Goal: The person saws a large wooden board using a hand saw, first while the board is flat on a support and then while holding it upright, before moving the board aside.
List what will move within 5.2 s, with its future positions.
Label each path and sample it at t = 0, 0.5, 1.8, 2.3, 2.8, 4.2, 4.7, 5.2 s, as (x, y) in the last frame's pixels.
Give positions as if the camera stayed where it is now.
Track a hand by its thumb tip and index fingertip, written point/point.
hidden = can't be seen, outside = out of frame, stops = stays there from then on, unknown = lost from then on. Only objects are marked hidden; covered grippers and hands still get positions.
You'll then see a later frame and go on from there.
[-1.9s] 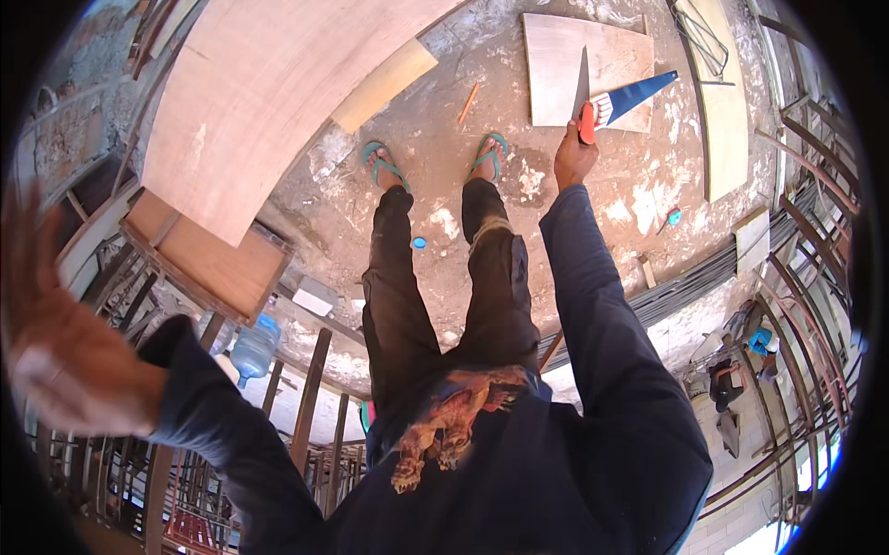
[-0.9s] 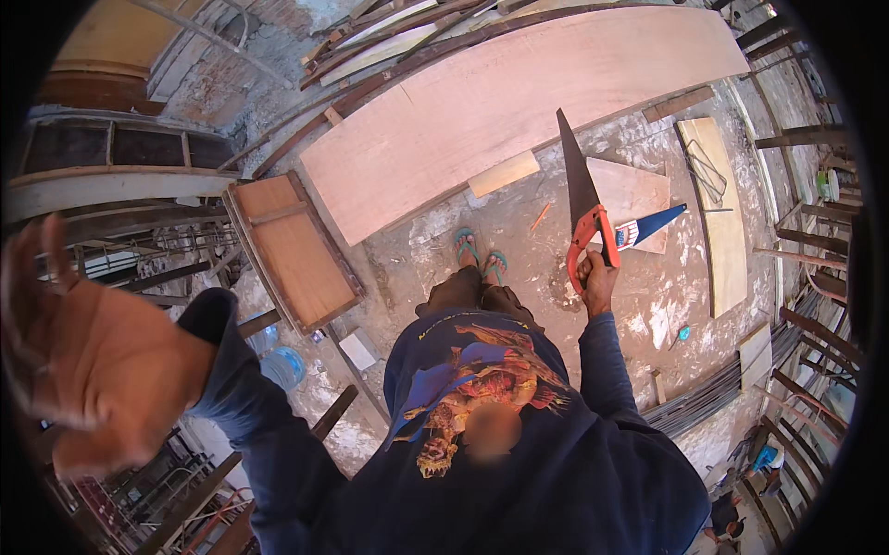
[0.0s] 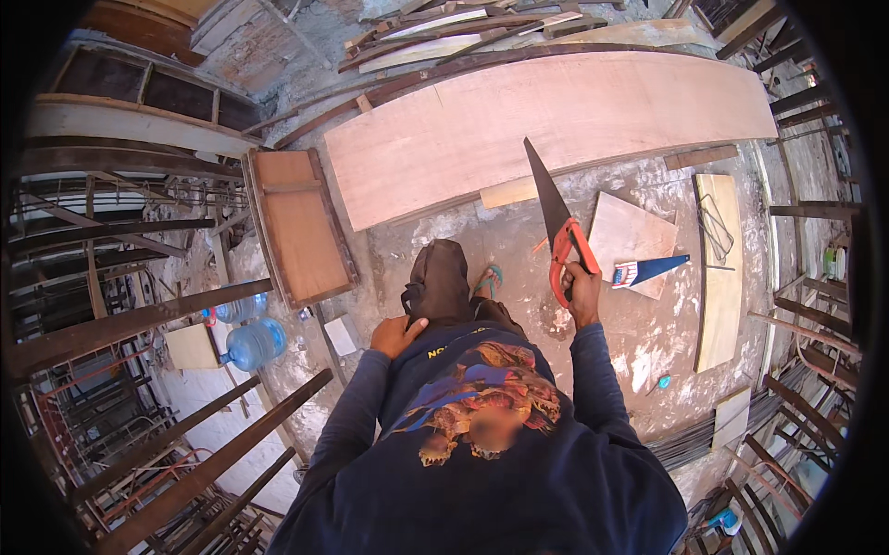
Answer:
hand saw with orange handle: (558, 223) (517, 199) (527, 198) (493, 176) (462, 143) (456, 130) (451, 119) (454, 117)
left hand: (428, 327)/(410, 335) (385, 377)/(395, 376) (414, 407)/(409, 395) (324, 250)/(324, 241) (425, 155)/(419, 141) (438, 182)/(420, 138) unknown
right hand: (568, 262)/(569, 269) (538, 238)/(542, 245) (543, 243)/(545, 249) (508, 218)/(508, 215) (473, 178)/(477, 163) (462, 155)/(468, 147) (458, 142)/(464, 133) (459, 140)/(465, 132)

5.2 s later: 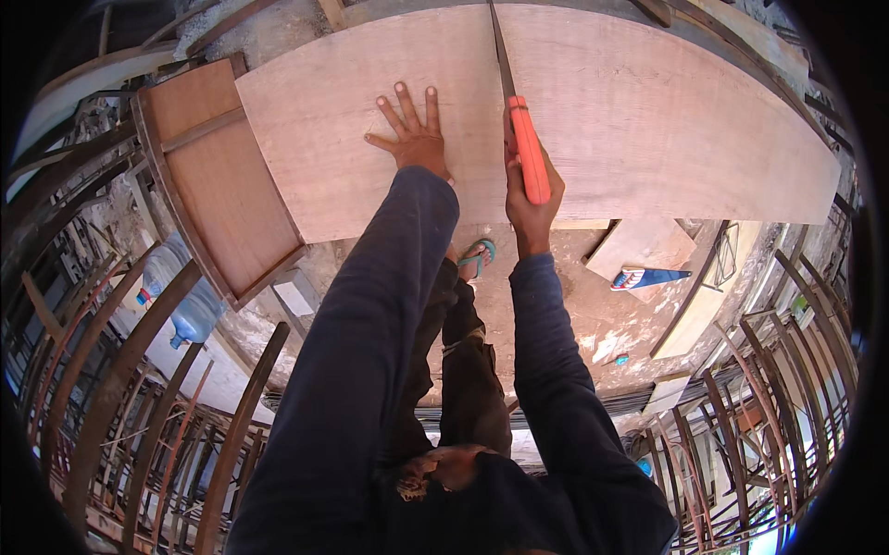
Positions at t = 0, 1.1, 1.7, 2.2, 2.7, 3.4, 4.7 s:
hand saw with orange handle: (511, 94) (503, 104) (510, 206) (513, 215) (508, 210) (503, 51) (509, 211)
left hand: (450, 178)/(427, 88) (442, 184)/(417, 93) (435, 182)/(408, 95) (436, 184)/(410, 95) (436, 181)/(410, 93) (448, 178)/(426, 88) unknown
right hand: (513, 157)/(525, 136) (508, 165)/(519, 143) (514, 283)/(526, 257) (514, 297)/(527, 272) (509, 289)/(520, 265) (510, 121)/(517, 90) (512, 300)/(523, 267)

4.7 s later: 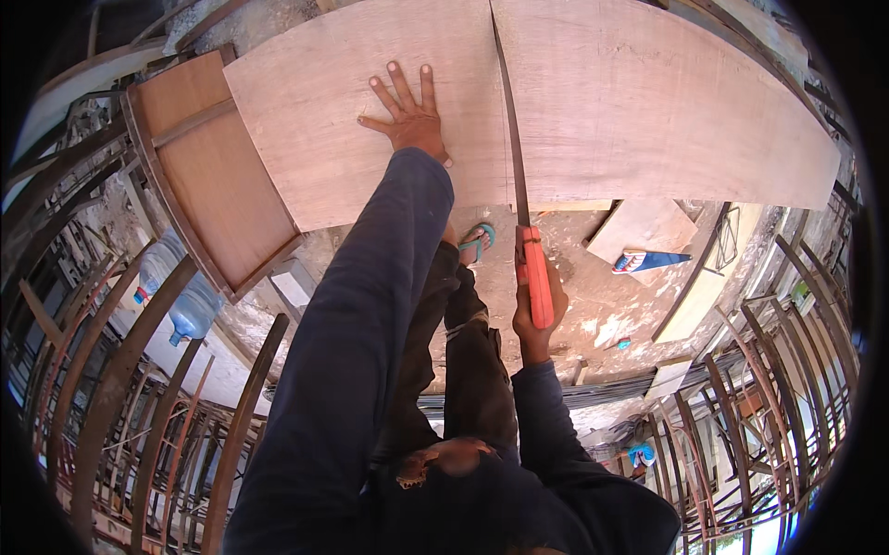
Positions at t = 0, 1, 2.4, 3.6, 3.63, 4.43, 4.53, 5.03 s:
hand saw with orange handle: (521, 191) (516, 186) (520, 122) (519, 194) (523, 198) (518, 64) (509, 157) (514, 185)
right hand: (522, 283)/(535, 249) (518, 264)/(529, 238) (520, 209)/(538, 174) (523, 271)/(532, 244) (522, 267)/(531, 239) (519, 137)/(526, 115) (514, 205)/(525, 181) (518, 239)/(527, 214)

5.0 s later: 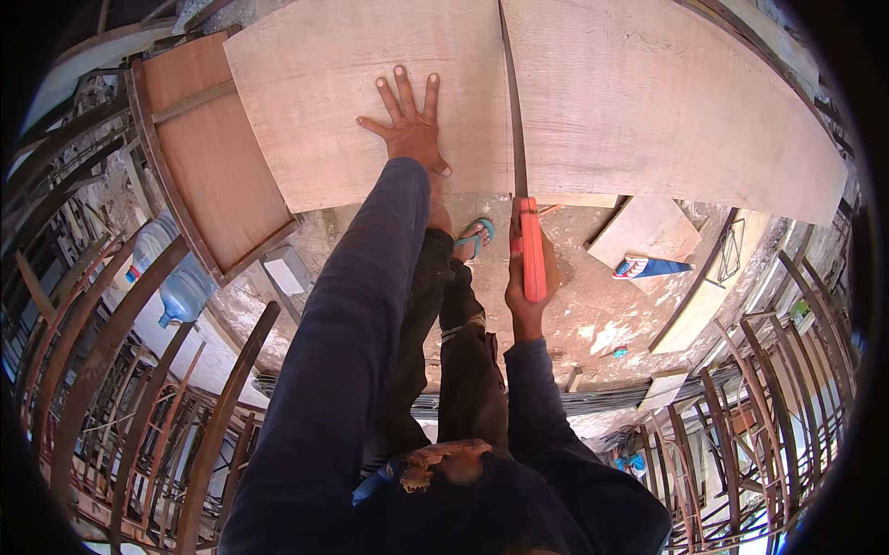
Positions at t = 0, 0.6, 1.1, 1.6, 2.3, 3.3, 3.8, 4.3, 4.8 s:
hand saw with orange handle: (521, 169) (525, 150) (519, 175) (525, 160) (535, 42) (508, 188) (534, 218) (523, 216) (513, 150)
right hand: (521, 228)/(532, 202) (528, 210)/(538, 185) (521, 243)/(533, 214) (525, 212)/(538, 188) (530, 114)/(542, 95) (493, 251)/(517, 218) (527, 294)/(546, 268) (519, 274)/(535, 244) (517, 212)/(533, 176)

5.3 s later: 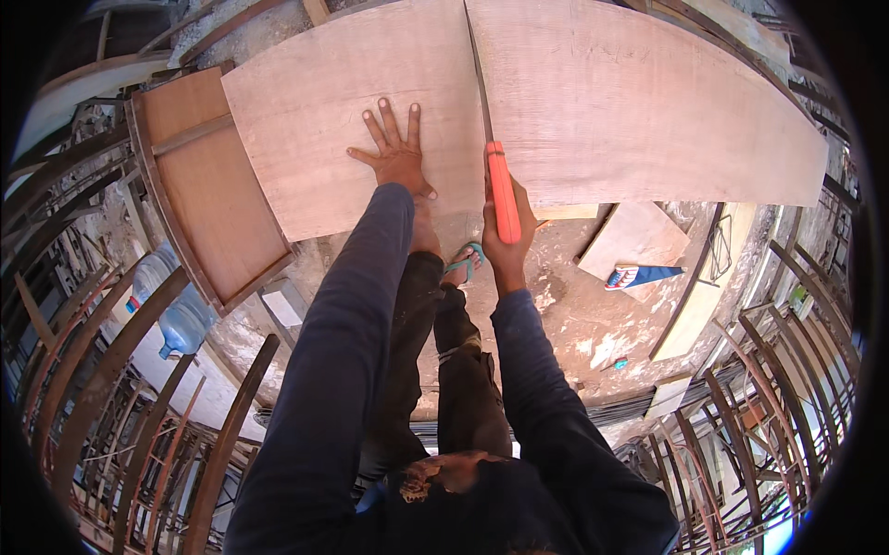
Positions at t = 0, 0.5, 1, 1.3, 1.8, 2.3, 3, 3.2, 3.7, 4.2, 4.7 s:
hand saw with orange handle: (490, 136) (495, 158) (496, 173) (498, 55) (498, 59) (497, 88) (533, 351) (539, 329) (529, 305) (534, 296) (518, 286)
right hand: (494, 196)/(503, 166) (497, 211)/(507, 183) (498, 229)/(509, 195) (499, 130)/(507, 104) (497, 134)/(505, 107) (500, 164)/(515, 129) (533, 425)/(546, 407) (538, 406)/(548, 390) (535, 362)/(543, 353) (548, 351)/(550, 342) (536, 332)/(533, 333)

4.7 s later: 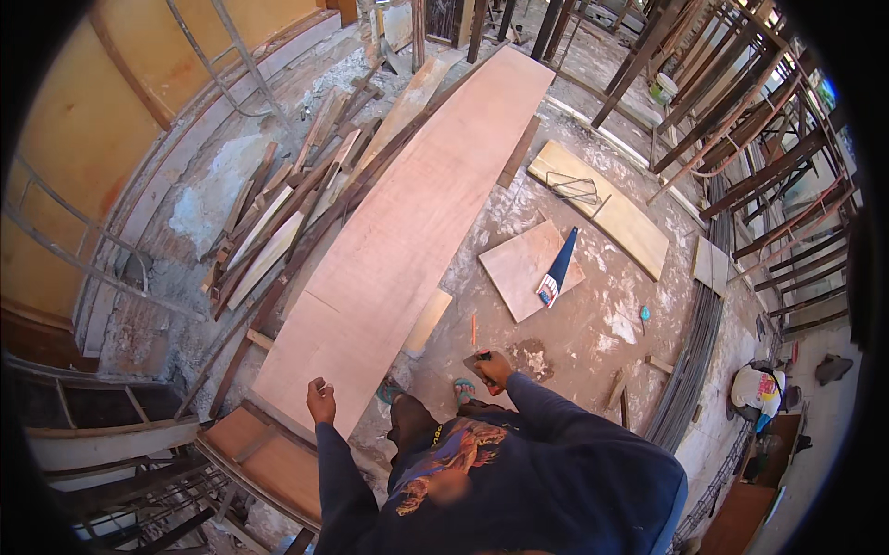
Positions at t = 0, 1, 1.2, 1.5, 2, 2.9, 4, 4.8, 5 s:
hand saw with orange handle: (481, 368) (499, 343) (520, 348) (493, 347) stops
long plywood-faced wooden board: (421, 211) (395, 273) (394, 276) (393, 280) (396, 277) (408, 275) (338, 227) (359, 277) (358, 289)
left hand: (328, 384)/(319, 377) (299, 340)/(283, 326) (305, 356)/(284, 338) (324, 407)/(302, 405) (334, 381)/(327, 380) (253, 384)/(268, 383) (147, 319)/(159, 314) (203, 391)/(206, 377) (206, 401)/(208, 387)
right hand: (473, 364)/(476, 367) (488, 344)/(502, 346) (506, 346)/(521, 349) (478, 363)/(494, 365) (441, 338)/(444, 341) (394, 388)/(384, 391) (302, 325)/(304, 337) (357, 232)/(388, 219) (361, 235)/(391, 224)

